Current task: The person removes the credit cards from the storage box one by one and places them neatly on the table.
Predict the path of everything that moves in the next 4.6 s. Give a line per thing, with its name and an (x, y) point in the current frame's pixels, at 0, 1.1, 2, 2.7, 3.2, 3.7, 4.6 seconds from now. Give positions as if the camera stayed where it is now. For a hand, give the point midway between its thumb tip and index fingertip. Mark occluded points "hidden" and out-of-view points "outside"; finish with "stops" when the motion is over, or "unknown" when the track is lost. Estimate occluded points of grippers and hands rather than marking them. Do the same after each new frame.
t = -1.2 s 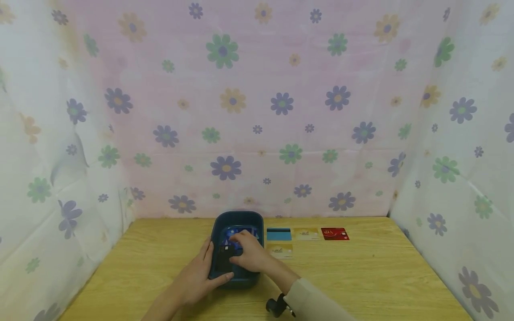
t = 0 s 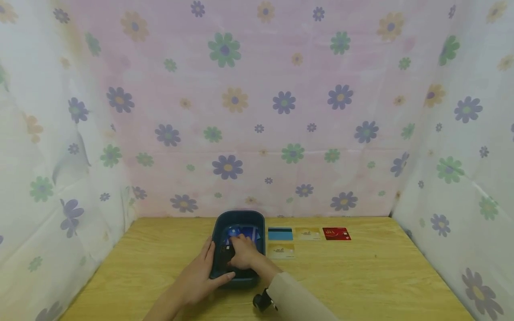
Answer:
black credit card: (225, 259) (226, 259) (226, 260) (226, 259) (225, 262) (227, 263) (246, 254)
right hand: (223, 252) (224, 256) (222, 248) (221, 247) (222, 252) (228, 255) (247, 246)

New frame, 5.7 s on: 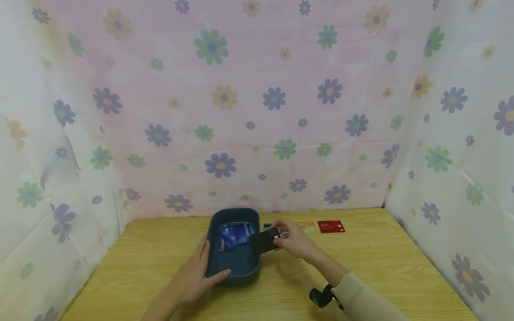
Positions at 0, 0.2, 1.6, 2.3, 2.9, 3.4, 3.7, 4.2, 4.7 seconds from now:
black credit card: (265, 241) (270, 240) (298, 244) (307, 245) stops
right hand: (267, 235) (272, 234) (301, 238) (310, 241) stops

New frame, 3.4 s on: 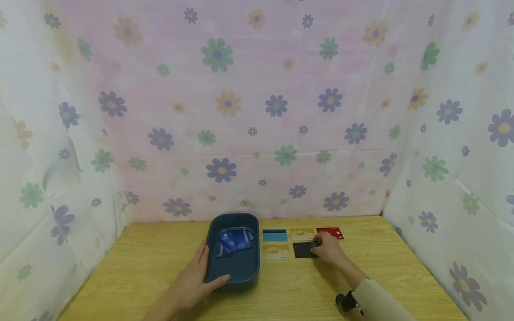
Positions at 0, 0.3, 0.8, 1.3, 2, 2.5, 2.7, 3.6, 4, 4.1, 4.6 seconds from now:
right hand: (307, 245) (306, 245) (306, 246) (306, 246) (299, 242) (285, 242) (280, 244) (253, 243) (241, 242) (239, 243) (227, 242)

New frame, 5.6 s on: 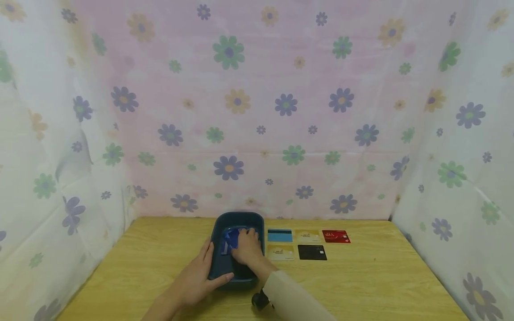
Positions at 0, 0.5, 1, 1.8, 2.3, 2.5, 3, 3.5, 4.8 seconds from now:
right hand: (232, 241) (234, 243) (234, 241) (234, 240) (230, 240) (225, 240) (228, 243) (231, 246) (236, 229)

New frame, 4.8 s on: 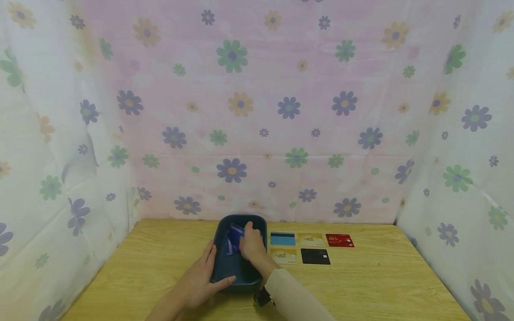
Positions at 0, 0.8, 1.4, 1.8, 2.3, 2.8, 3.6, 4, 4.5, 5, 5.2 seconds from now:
blue credit card with silver stripe: (236, 236) (235, 238) (233, 236) (233, 234) (245, 239) (261, 240) (285, 244) (305, 248) (329, 250) (347, 253) (348, 253)
right hand: (239, 231) (237, 231) (237, 232) (237, 229) (249, 231) (264, 234) (287, 238) (307, 242) (332, 244) (350, 246) (352, 248)

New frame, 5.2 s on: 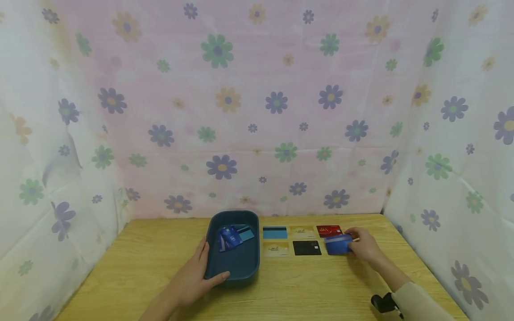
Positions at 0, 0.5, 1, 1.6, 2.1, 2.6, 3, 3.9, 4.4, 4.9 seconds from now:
right hand: (342, 238) (338, 240) (336, 242) (336, 243) (336, 243) (335, 244) (332, 242) (288, 240) (268, 243) (255, 244)

